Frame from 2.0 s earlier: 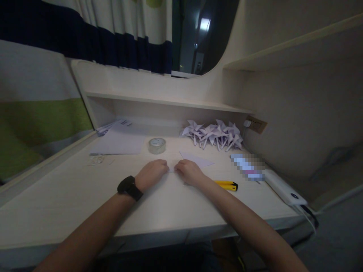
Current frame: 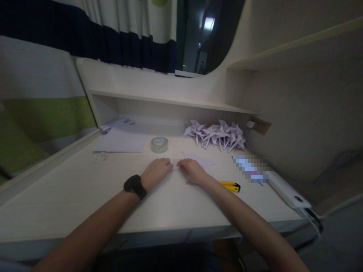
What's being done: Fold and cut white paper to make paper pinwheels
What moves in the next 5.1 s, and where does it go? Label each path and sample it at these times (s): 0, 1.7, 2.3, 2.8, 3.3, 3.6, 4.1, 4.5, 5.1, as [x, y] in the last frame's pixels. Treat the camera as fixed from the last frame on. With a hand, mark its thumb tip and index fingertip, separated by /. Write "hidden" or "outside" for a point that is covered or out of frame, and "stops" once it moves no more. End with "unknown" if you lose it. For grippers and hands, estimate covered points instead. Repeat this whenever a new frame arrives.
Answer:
white paper strip rolled into a stick: [175, 167] [175, 159] [176, 160] [176, 167] [172, 169] [171, 168] [174, 168] stops
left hand: [169, 170]/[170, 171] [174, 164]/[176, 160] [174, 164]/[176, 162] [177, 169]/[179, 169] [169, 166]/[170, 170] [168, 164]/[170, 165] [169, 169]/[169, 172] stops
right hand: [183, 169]/[178, 167] [199, 146]/[200, 150] [218, 146]/[222, 145] [180, 167]/[176, 168] [180, 171]/[175, 168] [180, 171]/[175, 170] [181, 169]/[178, 169] stops

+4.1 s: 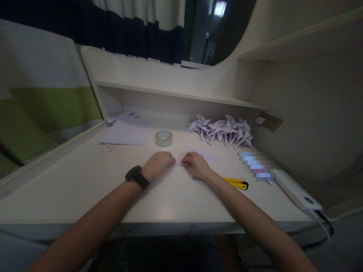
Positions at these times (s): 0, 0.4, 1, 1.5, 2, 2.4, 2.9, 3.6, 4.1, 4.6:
white paper strip rolled into a stick: [178, 162] [179, 163] [179, 162] [179, 161] [179, 162] [179, 163] [180, 161] [180, 157] stops
left hand: [174, 163]/[173, 166] [174, 164]/[176, 167] [173, 163]/[173, 165] [172, 162]/[173, 164] [172, 161]/[173, 161] [171, 163]/[170, 164] [171, 163]/[175, 163] [177, 157]/[177, 159] [176, 158]/[177, 157] [177, 156]/[179, 155]
right hand: [185, 164]/[182, 164] [187, 164]/[183, 165] [186, 164]/[184, 166] [185, 164]/[184, 164] [188, 164]/[184, 162] [188, 163]/[185, 163] [185, 164]/[184, 163] [187, 157]/[184, 155] stops

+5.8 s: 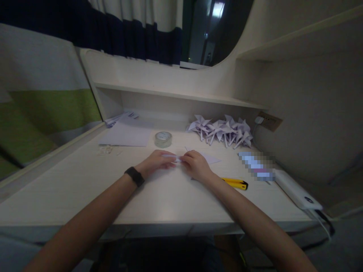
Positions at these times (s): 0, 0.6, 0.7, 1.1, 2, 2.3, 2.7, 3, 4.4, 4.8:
white paper strip rolled into a stick: [178, 159] [178, 163] [178, 163] [179, 165] [180, 166] [179, 166] [179, 166] [179, 165] [179, 163] [180, 162]
left hand: [178, 159]/[177, 159] [176, 164]/[177, 165] [175, 164]/[176, 166] [173, 165]/[175, 167] [173, 166]/[173, 170] [173, 166]/[173, 169] [172, 166]/[172, 169] [170, 166]/[172, 169] [175, 165]/[173, 166] [176, 162]/[175, 163]
right hand: [183, 163]/[179, 160] [184, 164]/[181, 165] [184, 164]/[181, 165] [187, 166]/[183, 165] [187, 168]/[184, 168] [189, 167]/[184, 168] [189, 167]/[184, 168] [189, 167]/[185, 168] [189, 164]/[186, 164] [187, 164]/[183, 162]

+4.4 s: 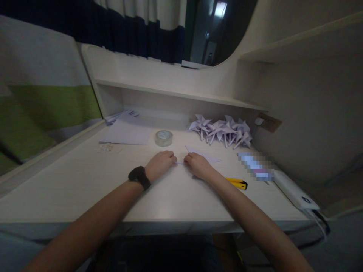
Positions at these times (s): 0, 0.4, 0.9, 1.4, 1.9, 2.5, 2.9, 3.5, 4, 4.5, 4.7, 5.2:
white paper strip rolled into a stick: [180, 162] [180, 161] [181, 156] [182, 155] [182, 153] [184, 154] [186, 153] [184, 157] [178, 169] [179, 176] [179, 175] [179, 165]
left hand: [176, 164]/[173, 164] [177, 161]/[175, 162] [178, 158]/[175, 160] [178, 158]/[182, 153] [175, 158]/[183, 153] [185, 154]/[188, 159] [187, 153]/[188, 154] [188, 155]/[190, 159] [188, 156]/[190, 160] [190, 157]/[190, 162] [190, 158]/[189, 163] [187, 158]/[188, 162]
right hand: [189, 163]/[186, 163] [188, 163]/[184, 161] [187, 156]/[185, 154] [185, 154]/[186, 153] [184, 154]/[184, 153] [188, 150]/[189, 151] [188, 145]/[190, 150] [189, 146]/[192, 154] [185, 150]/[189, 157] [187, 149]/[190, 158] [186, 150]/[188, 157] [190, 148]/[189, 153]

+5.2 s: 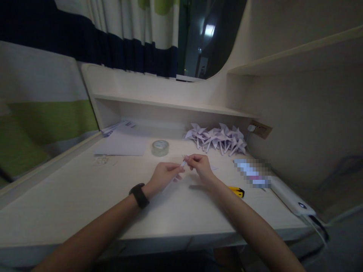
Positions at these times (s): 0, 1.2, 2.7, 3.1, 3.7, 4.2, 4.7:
white paper strip rolled into a stick: [175, 175] [165, 146] [172, 138] [173, 139] [169, 137] [169, 134] [176, 129]
yellow utility knife: [230, 190] [230, 190] [197, 159] [193, 160] [193, 168] [192, 171] [186, 170]
left hand: [182, 168]/[184, 171] [164, 149]/[166, 148] [170, 142]/[169, 142] [170, 142]/[170, 142] [166, 142]/[167, 141] [171, 137]/[171, 140] [177, 136]/[176, 134]
right hand: [185, 157]/[185, 163] [201, 174]/[198, 167] [179, 154]/[181, 154] [176, 154]/[178, 154] [177, 165]/[178, 164] [178, 171]/[177, 170] [175, 173]/[175, 170]

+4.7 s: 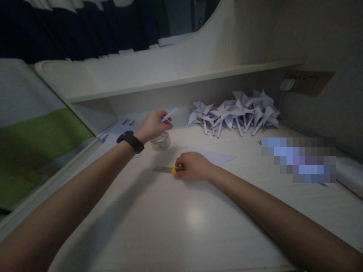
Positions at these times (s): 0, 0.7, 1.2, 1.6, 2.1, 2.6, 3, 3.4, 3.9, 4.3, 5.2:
white paper strip rolled into a stick: [166, 117] [161, 159] [159, 159] [155, 173] [175, 165] [176, 157] [175, 152] [161, 156] [173, 167] [173, 170] [174, 174]
yellow utility knife: [187, 172] [179, 183] stops
left hand: [171, 126]/[170, 123] [173, 168]/[170, 163] [171, 161]/[170, 165] [161, 155]/[167, 156] [175, 167]/[179, 174] [168, 162]/[172, 160] [163, 156]/[173, 163] [165, 164]/[172, 167] [168, 169]/[169, 176] [171, 172]/[177, 170] [173, 178]/[173, 181]
right hand: [176, 175]/[178, 170] [172, 166]/[175, 161] [175, 160]/[180, 160] [182, 149]/[188, 141] [179, 155]/[190, 137] [189, 147]/[198, 130] [184, 161]/[180, 155] [170, 187]/[156, 187] [182, 164]/[169, 150] [178, 169]/[172, 151] [173, 178]/[177, 172]

